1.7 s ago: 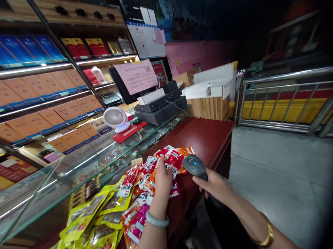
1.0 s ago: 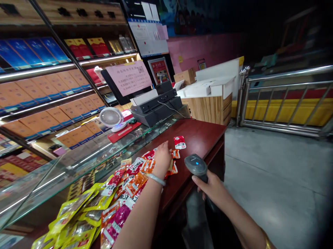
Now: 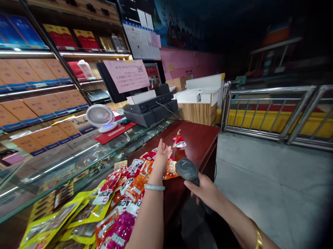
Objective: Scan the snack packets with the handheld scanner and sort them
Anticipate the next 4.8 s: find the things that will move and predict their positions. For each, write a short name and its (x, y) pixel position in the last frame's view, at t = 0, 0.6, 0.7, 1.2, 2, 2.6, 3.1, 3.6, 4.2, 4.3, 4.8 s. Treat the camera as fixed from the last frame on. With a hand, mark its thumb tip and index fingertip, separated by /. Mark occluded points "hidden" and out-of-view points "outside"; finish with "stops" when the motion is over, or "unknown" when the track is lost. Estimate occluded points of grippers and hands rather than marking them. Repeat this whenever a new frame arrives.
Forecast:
gray handheld barcode scanner: (189, 173) (193, 175) (191, 173) (193, 168) (192, 177) (193, 177) (189, 175) (187, 167) (199, 169) (200, 169) (197, 172)
orange snack packet: (171, 166) (170, 155) (171, 154) (186, 147) (197, 140) stops
orange snack packet: (170, 174) (170, 174) (170, 174) (170, 174) (172, 154) (183, 155) stops
orange snack packet: hidden hidden hidden hidden hidden (165, 161) (170, 156) (175, 151) (169, 137) stops
orange snack packet: hidden hidden hidden hidden hidden hidden (176, 192) (176, 192) (176, 192) (176, 192) (178, 177)
left hand: (167, 147)/(163, 140) (168, 155)/(167, 153) (166, 152)/(168, 152) (169, 149)/(166, 143) (170, 148)/(168, 147) (166, 165)/(161, 157) unknown
right hand: (184, 181)/(185, 180) (188, 183)/(189, 181) (187, 181)/(188, 181) (188, 177)/(189, 176) (187, 187)/(189, 185) (189, 187)/(190, 183) (185, 185)/(186, 183) (182, 174)/(183, 175) (193, 175)/(195, 175) (194, 176)/(195, 176) (194, 180)/(195, 181)

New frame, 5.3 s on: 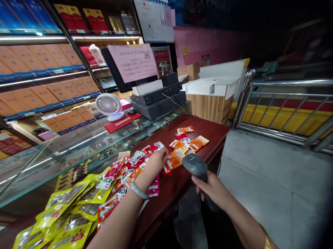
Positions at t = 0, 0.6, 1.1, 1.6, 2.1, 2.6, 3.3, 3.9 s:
gray handheld barcode scanner: (197, 168) (193, 166) (192, 165) (188, 168) (185, 169) (181, 172) (185, 171) (183, 176)
orange snack packet: (175, 159) (182, 141) (185, 137) (185, 137) (185, 137) (185, 137) hidden hidden
red and white snack packet: (155, 149) (155, 149) (161, 149) (164, 151) (169, 143) stops
red and white snack packet: hidden hidden hidden hidden (161, 163) (159, 159) (179, 141) (179, 141)
red and white snack packet: hidden hidden (166, 171) (166, 171) (166, 171) (166, 171) (166, 171) (165, 163)
left hand: (170, 156)/(168, 156) (187, 155)/(184, 142) (168, 151)/(159, 147) (162, 153)/(158, 149) (164, 144)/(160, 140) (158, 161)/(154, 155) (161, 177)/(162, 164) (164, 173)/(160, 157)
right hand: (191, 176)/(194, 177) (188, 173)/(190, 172) (187, 173)/(190, 173) (183, 177)/(186, 177) (179, 178)/(183, 176) (175, 182)/(179, 180) (179, 181)/(182, 178) (178, 186)/(181, 184)

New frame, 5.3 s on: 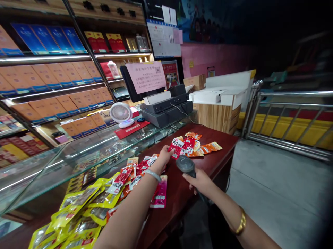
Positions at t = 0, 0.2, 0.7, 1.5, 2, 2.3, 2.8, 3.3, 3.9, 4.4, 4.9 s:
gray handheld barcode scanner: (187, 167) (190, 168) (189, 172) (185, 163) (190, 164) (191, 170) (185, 183) (182, 189) (183, 183) (194, 176) (199, 171)
orange snack packet: hidden (163, 161) (163, 161) (166, 154) (181, 146) (181, 161) (181, 161) (181, 161) (181, 161) hidden hidden
orange snack packet: hidden hidden (154, 184) (154, 184) (154, 184) (154, 184) (154, 184) (151, 194) (164, 175) (183, 156) (191, 147)
right hand: (183, 175)/(185, 173) (186, 174)/(188, 175) (185, 180)/(188, 179) (181, 171)/(184, 170) (185, 171)/(188, 170) (186, 177)/(189, 178) (182, 193)/(183, 189) (180, 202)/(180, 195) (179, 195)/(181, 190) (190, 185)/(192, 183) (195, 181)/(198, 180)

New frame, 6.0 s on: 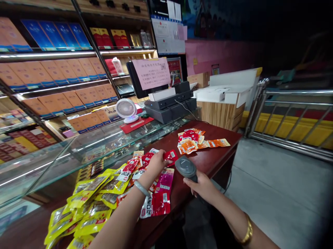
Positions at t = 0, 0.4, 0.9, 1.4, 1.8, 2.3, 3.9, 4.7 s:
gray handheld barcode scanner: (187, 169) (190, 175) (189, 180) (176, 177) (183, 178) (186, 182) (182, 188) (185, 178)
red and white snack packet: (170, 156) (192, 159) stops
magenta snack packet: (165, 179) (165, 179) (167, 163) (171, 159) (178, 149) (176, 153) stops
orange snack packet: hidden hidden (157, 182) (157, 182) (157, 182) (161, 177) (172, 166) (185, 147)
left hand: (168, 160)/(167, 153) (168, 169)/(170, 164) (162, 156)/(161, 157) (167, 164)/(167, 157) (169, 163)/(166, 148) (167, 181)/(165, 168) (168, 159)/(169, 155) (171, 146)/(172, 140)
right hand: (183, 178)/(186, 177) (186, 185)/(188, 182) (184, 191)/(185, 185) (172, 188)/(173, 181) (177, 188)/(179, 184) (180, 192)/(182, 187) (177, 200)/(179, 194) (180, 189)/(182, 184)

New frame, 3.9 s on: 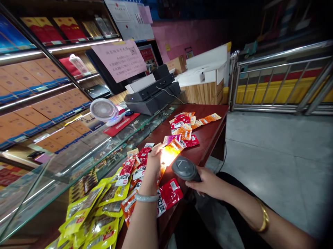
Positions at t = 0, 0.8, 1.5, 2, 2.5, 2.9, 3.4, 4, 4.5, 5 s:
gray handheld barcode scanner: (187, 171) (187, 161) (188, 160) (183, 146) (184, 142) (184, 144) (179, 148) (184, 148) (185, 164) (182, 162)
orange snack packet: (171, 152) (179, 129) (179, 129) (179, 129) hidden hidden hidden hidden hidden hidden
magenta snack packet: (160, 152) (160, 152) (166, 146) (172, 140) (179, 134) stops
red and white snack packet: hidden hidden hidden hidden hidden (147, 145) (159, 133) (171, 133) (166, 138) (166, 138)
left hand: (165, 149)/(165, 144) (165, 135)/(164, 129) (165, 150)/(155, 152) unknown
right hand: (185, 183)/(185, 178) (185, 173)/(186, 167) (187, 172)/(187, 167) (181, 157)/(181, 153) (182, 150)/(185, 149) (184, 152)/(184, 150) (179, 157)/(179, 154) (184, 159)/(184, 155) (187, 178)/(184, 170) (183, 175)/(182, 169)

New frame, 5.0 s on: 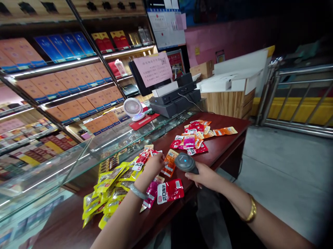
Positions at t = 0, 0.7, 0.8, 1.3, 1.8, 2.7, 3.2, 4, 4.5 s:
gray handheld barcode scanner: (187, 165) (197, 162) (197, 167) (194, 173) (194, 154) (159, 165) (169, 166) (181, 157) (179, 169)
orange snack packet: (170, 163) (182, 139) (182, 139) (182, 139) hidden hidden hidden hidden hidden
red and white snack packet: (171, 191) (172, 191) (173, 190) (173, 171) (185, 139) hidden hidden hidden hidden
red and white snack packet: hidden hidden hidden hidden hidden (138, 158) (155, 155) (169, 160) (173, 155)
left hand: (165, 163)/(164, 161) (175, 182)/(171, 171) (173, 193)/(169, 180) (172, 172)/(167, 168) (183, 140)/(179, 139) (144, 160)/(138, 158) (159, 156)/(157, 151) (170, 163)/(168, 151) (147, 159)/(140, 156)
right hand: (185, 175)/(186, 171) (195, 173)/(197, 171) (195, 178)/(197, 176) (193, 186)/(193, 182) (192, 163)/(195, 163) (156, 175)/(160, 169) (162, 174)/(169, 170) (176, 164)/(179, 167) (176, 177)/(180, 180)

